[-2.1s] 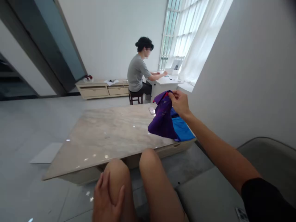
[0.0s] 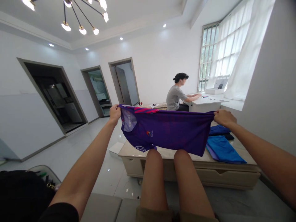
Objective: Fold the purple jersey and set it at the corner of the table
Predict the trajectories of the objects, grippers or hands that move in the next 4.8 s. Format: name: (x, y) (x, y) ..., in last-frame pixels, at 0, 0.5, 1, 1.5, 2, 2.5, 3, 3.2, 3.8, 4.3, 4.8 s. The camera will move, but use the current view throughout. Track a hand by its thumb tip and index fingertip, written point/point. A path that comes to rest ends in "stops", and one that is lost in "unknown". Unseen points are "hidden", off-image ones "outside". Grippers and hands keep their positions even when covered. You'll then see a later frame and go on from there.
purple jersey with pink patterned sleeve: (166, 129) (157, 134) (166, 132) (163, 125) (162, 132) (163, 135) (161, 141) (162, 131) (155, 140) (145, 139) (156, 136)
left hand: (121, 105)/(123, 106) (161, 107)/(157, 112) (168, 140)/(159, 132) (144, 110)/(145, 114) (151, 115)/(148, 113) (153, 121)/(149, 121) (149, 129)/(145, 129) (145, 117)/(142, 119) (141, 120)/(140, 122) (137, 112)/(138, 113) (136, 115)/(136, 119)
right hand: (214, 116)/(213, 116) (153, 121)/(152, 117) (163, 110)/(167, 113) (174, 103)/(177, 105) (189, 110)/(189, 110) (194, 115)/(190, 113) unknown

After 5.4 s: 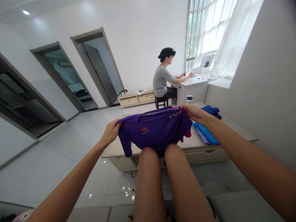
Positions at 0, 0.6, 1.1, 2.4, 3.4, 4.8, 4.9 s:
purple jersey with pink patterned sleeve: (154, 129) (153, 135) (151, 134) (153, 140) (155, 142) (154, 138) (153, 136)
left hand: (123, 121)/(124, 126) (132, 125)/(134, 128) (123, 120)/(122, 127) (119, 139)/(120, 141) (145, 143)/(143, 138) (146, 143)/(144, 138) (145, 146)/(144, 140)
right hand: (177, 110)/(177, 112) (172, 117)/(174, 116) (172, 121)/(173, 117) (191, 125)/(190, 127) (168, 138)/(168, 134) (167, 141)/(168, 135) (167, 143)/(168, 137)

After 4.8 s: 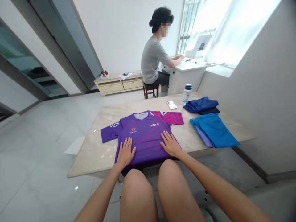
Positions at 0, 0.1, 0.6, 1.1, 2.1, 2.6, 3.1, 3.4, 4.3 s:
purple jersey with pink patterned sleeve: (144, 138) (143, 136) (145, 141) (143, 142) (144, 143) (145, 145) (143, 144) (143, 144) (149, 143)
left hand: (134, 146)/(132, 138) (133, 149)/(131, 141) (128, 147)/(130, 146) (122, 143)/(124, 137) (107, 146)/(107, 141) (101, 147)/(99, 146) (105, 139)/(104, 142) (104, 131)/(102, 132) (132, 137)/(132, 132)
right hand: (161, 141)/(161, 133) (161, 144)/(161, 135) (181, 126)/(181, 125) (185, 121)/(186, 123) (175, 123)/(176, 125) (180, 131)/(182, 135) (178, 132)/(179, 135) stops

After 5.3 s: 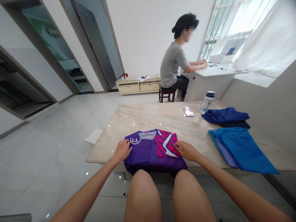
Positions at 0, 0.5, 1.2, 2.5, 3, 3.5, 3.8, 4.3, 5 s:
purple jersey with pink patterned sleeve: (153, 152) (154, 152) (156, 135) (157, 141) (153, 142) (165, 146) (161, 146) (156, 147) (154, 147)
left hand: (131, 147)/(132, 142) (135, 141)/(133, 139) (138, 111)/(137, 109) (158, 146)/(161, 148) (193, 147)/(187, 142) (201, 152)/(198, 154) (186, 149)/(185, 151) (161, 145)/(160, 147) (144, 150)/(142, 155)
right hand: (175, 147)/(172, 148) (169, 138)/(171, 137) (173, 108)/(173, 108) (186, 135)/(184, 136) (198, 136)/(196, 138) (192, 136)/(195, 142) (185, 132)/(185, 134) (162, 128)/(164, 127) (151, 129)/(153, 128)

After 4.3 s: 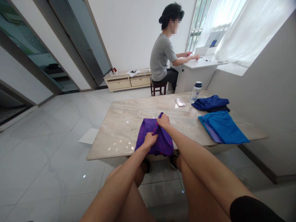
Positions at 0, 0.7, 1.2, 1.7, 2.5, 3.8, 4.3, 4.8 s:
purple jersey with pink patterned sleeve: (155, 137) (153, 137) (152, 138) (152, 138) (153, 137) (152, 139) (152, 139) (153, 112)
left hand: (159, 135)/(158, 136) (144, 141)/(143, 145) (139, 143)/(137, 149) (141, 136)/(139, 131) (141, 135)/(137, 136) (145, 131)/(141, 134) (145, 133)/(141, 135) (136, 111)/(135, 113)
right hand: (158, 119)/(160, 118) (149, 121)/(150, 120) (148, 122)/(149, 121) (161, 125)/(159, 122) (156, 121)/(154, 120) (161, 131)/(163, 131) (158, 132)/(162, 131) (167, 101)/(165, 103)

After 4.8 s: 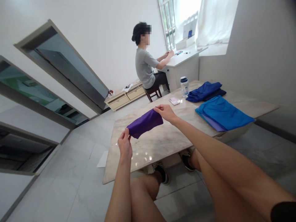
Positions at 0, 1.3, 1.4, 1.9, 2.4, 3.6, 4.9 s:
purple jersey with pink patterned sleeve: (145, 123) (154, 126) (160, 136) (164, 138) (163, 137) (159, 132) hidden
left hand: (127, 128)/(129, 130) (147, 140)/(145, 142) (149, 150)/(146, 152) (153, 142)/(150, 146) (154, 139)/(153, 139) (156, 137)/(154, 132) unknown
right hand: (154, 109)/(154, 110) (168, 119)/(171, 121) (174, 127)/(178, 127) (169, 131)/(171, 131) (168, 128)/(169, 128) (165, 132)/(165, 126) (170, 128)/(171, 129)

